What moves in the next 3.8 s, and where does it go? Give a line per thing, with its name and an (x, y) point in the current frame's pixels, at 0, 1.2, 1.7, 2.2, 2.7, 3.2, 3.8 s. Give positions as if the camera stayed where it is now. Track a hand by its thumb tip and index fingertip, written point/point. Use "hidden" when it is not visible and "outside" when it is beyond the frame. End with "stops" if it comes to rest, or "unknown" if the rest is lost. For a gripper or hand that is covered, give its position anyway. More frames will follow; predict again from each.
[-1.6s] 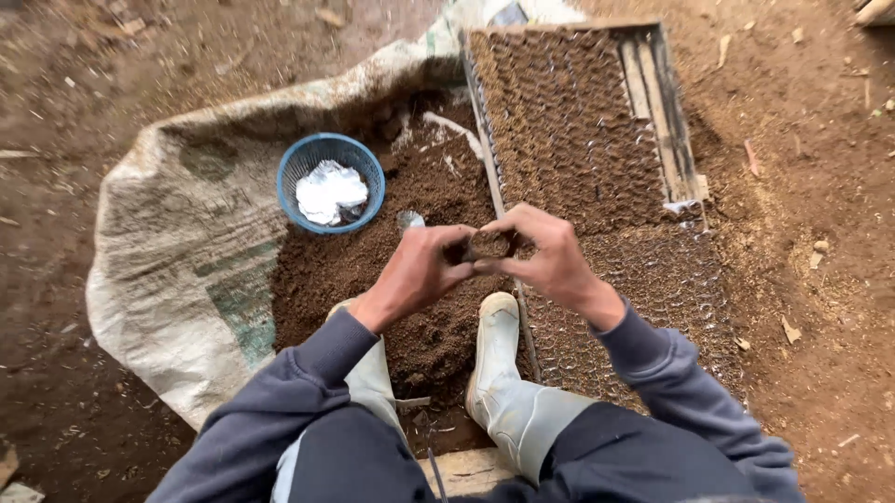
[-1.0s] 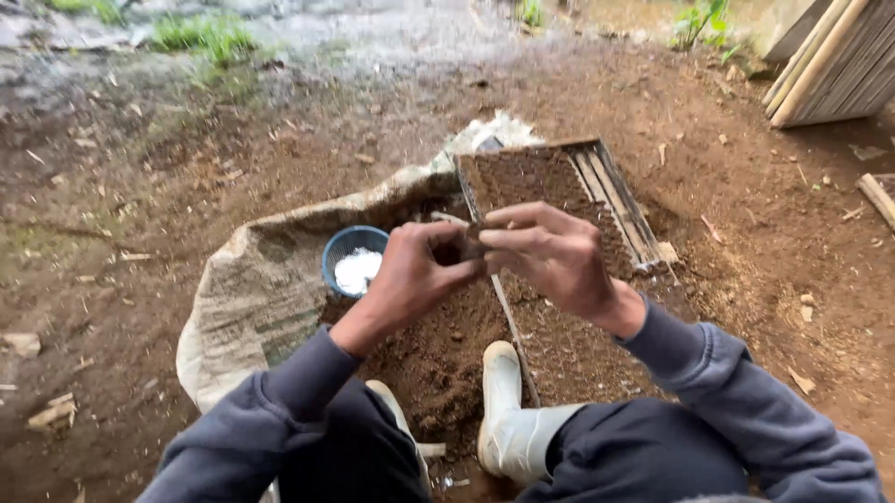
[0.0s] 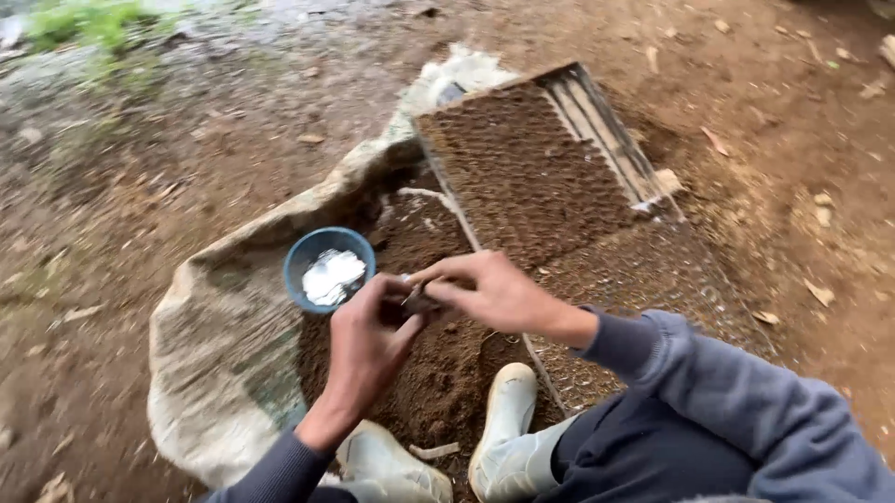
small soil-filled plastic seedling bag: (417, 298) (600, 105) (590, 108) (584, 114) hidden hidden hidden
small clear plastic seedling bag: (406, 278) (406, 278) (406, 278) (406, 278) (406, 278) (419, 257) (430, 235)
right hand: (430, 291)/(414, 281) (592, 105)/(588, 102) (589, 97)/(581, 106) (576, 112)/(575, 112) (457, 147)/(456, 156) (423, 247)/(417, 246) (426, 239)/(426, 240)

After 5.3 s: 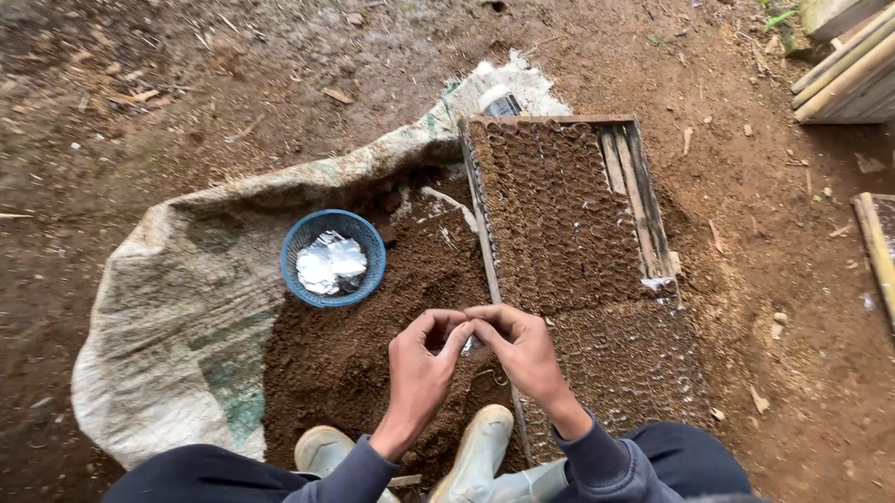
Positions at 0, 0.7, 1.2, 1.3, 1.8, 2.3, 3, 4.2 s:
small clear plastic seedling bag: (470, 340) (470, 333) (479, 347) (479, 335) (482, 335) (483, 322) (485, 320) (467, 314)
left hand: (468, 330)/(468, 326) (472, 322)/(471, 322) (474, 319)/(475, 317) (466, 312)/(469, 312) (475, 322)/(479, 319) (469, 317)/(476, 315) (487, 335)/(486, 338) (472, 324)/(472, 325)
right hand: (473, 329)/(465, 314) (473, 320)/(465, 324) (483, 330)/(473, 318) (485, 325)/(476, 317) (487, 324)/(480, 317) (494, 311)/(480, 304) (490, 322)/(491, 321) (481, 328)/(469, 322)

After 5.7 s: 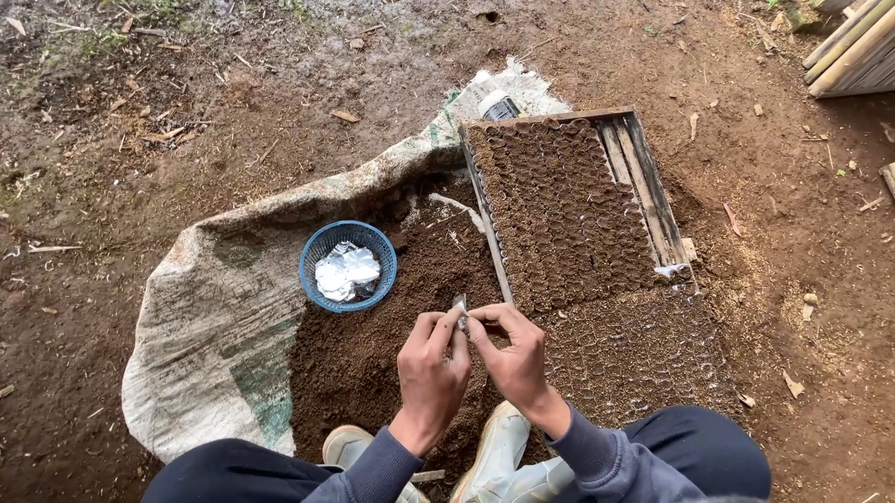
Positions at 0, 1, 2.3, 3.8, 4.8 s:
small clear plastic seedling bag: (460, 313) (416, 303) (436, 333) (451, 335) (448, 327)
left hand: (456, 330)/(459, 302) (422, 304)/(411, 292) (432, 329)/(438, 322) (441, 341)/(447, 336) (442, 333)/(438, 315)
right hand: (469, 324)/(469, 316) (416, 414)/(441, 360) (461, 326)/(450, 324) (459, 336)/(460, 330) (461, 334)/(462, 332)

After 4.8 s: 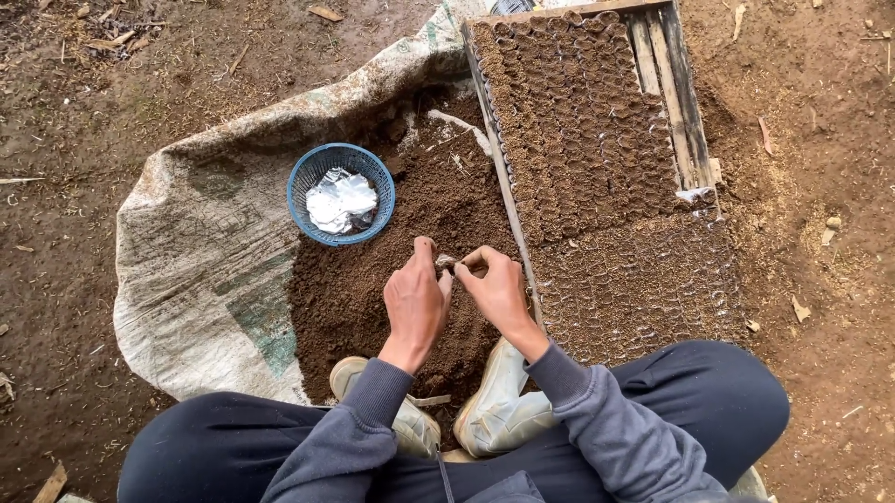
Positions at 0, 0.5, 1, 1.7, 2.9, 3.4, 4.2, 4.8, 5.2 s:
small clear plastic seedling bag: (446, 264) (455, 259) (446, 276) (448, 275) (413, 251) (418, 252) (426, 253) (435, 256) (450, 271)
left hand: (439, 271)/(435, 253) (417, 239)/(444, 250) (425, 248)/(460, 270) (429, 247)/(461, 268) (385, 228)/(424, 244) (392, 228)/(427, 245) (402, 229)/(435, 244) (412, 235)/(449, 247) (425, 240)/(463, 261)
right hand: (460, 271)/(461, 269) (469, 250)/(468, 244) (485, 279)/(451, 256) (452, 292)/(453, 286) (475, 293)/(469, 282) (473, 273)/(476, 277) (481, 269)/(485, 261) (452, 311)/(457, 292) (462, 303)/(471, 301)

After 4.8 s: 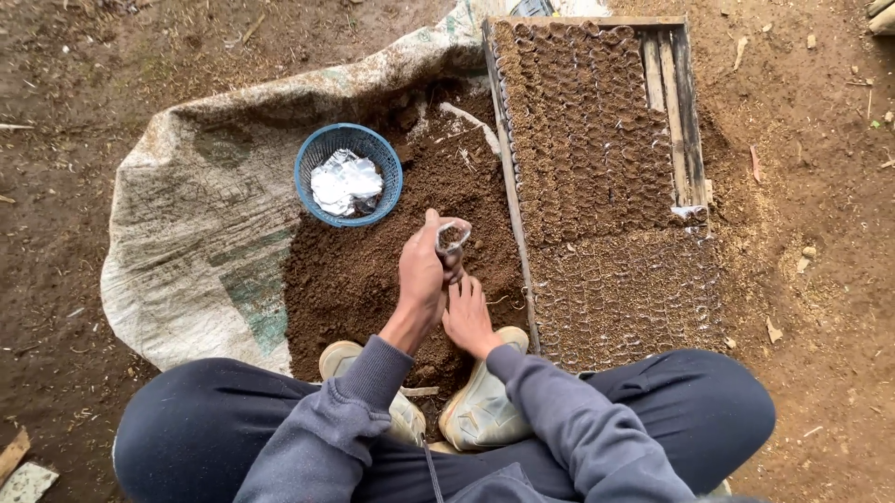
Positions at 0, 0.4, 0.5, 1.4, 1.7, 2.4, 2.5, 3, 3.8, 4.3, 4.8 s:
small clear plastic seedling bag: (450, 238) (462, 254) (459, 257) (472, 272) (472, 272) (473, 273) (472, 274) (495, 258) (488, 255) (484, 253) (479, 260)
left hand: (430, 214)/(465, 230) (441, 221)/(475, 246) (440, 225)/(474, 250) (457, 242)/(482, 267) (458, 242)/(484, 267) (459, 242)/(485, 265) (456, 241)/(485, 264) (507, 279)/(513, 247) (493, 264)/(495, 245) (489, 256)/(491, 239) (497, 260)/(498, 238)
right hand: (447, 301)/(454, 282) (459, 294)/(468, 292) (478, 279)/(477, 275) (496, 270)/(484, 262) (492, 275)/(481, 261) (494, 264)/(481, 258) (487, 275)/(482, 266) (514, 263)/(506, 255) (498, 271)/(499, 261) (483, 267)/(490, 259) (495, 271)/(488, 266)

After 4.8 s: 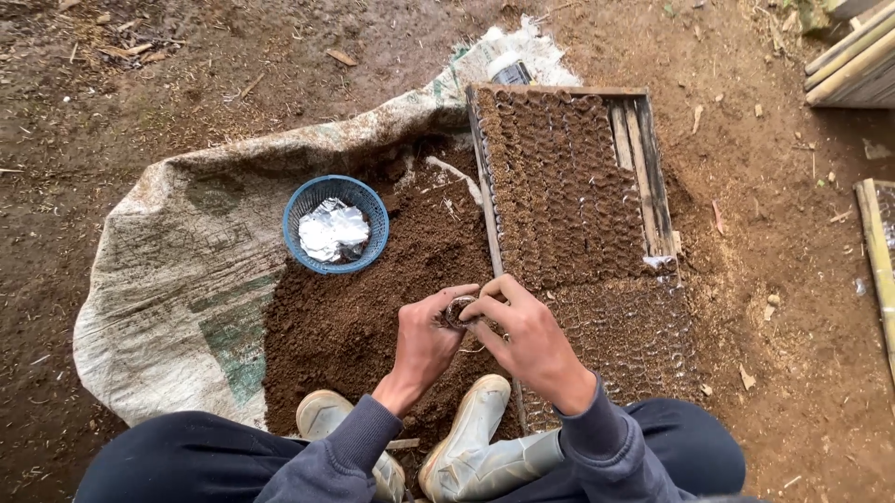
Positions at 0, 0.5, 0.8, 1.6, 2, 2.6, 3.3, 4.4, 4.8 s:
small clear plastic seedling bag: (459, 312) (466, 310) (467, 312) (466, 309) (464, 310) (447, 295) (453, 297) (469, 318) (469, 316)
left hand: (476, 311)/(477, 290) (467, 313)/(474, 293) (477, 318)/(478, 296) (481, 316)/(480, 292) (476, 316)/(477, 297) (466, 296)/(456, 280) (476, 307)/(463, 281) (477, 327)/(478, 304) (480, 327)/(477, 306)
right hand: (474, 323)/(467, 318) (483, 309)/(474, 291) (486, 304)/(474, 299) (477, 314)/(475, 314) (479, 317)/(475, 313) (467, 302)/(463, 298) (414, 364)/(420, 358) (493, 316)/(484, 306) (488, 316)/(480, 309)

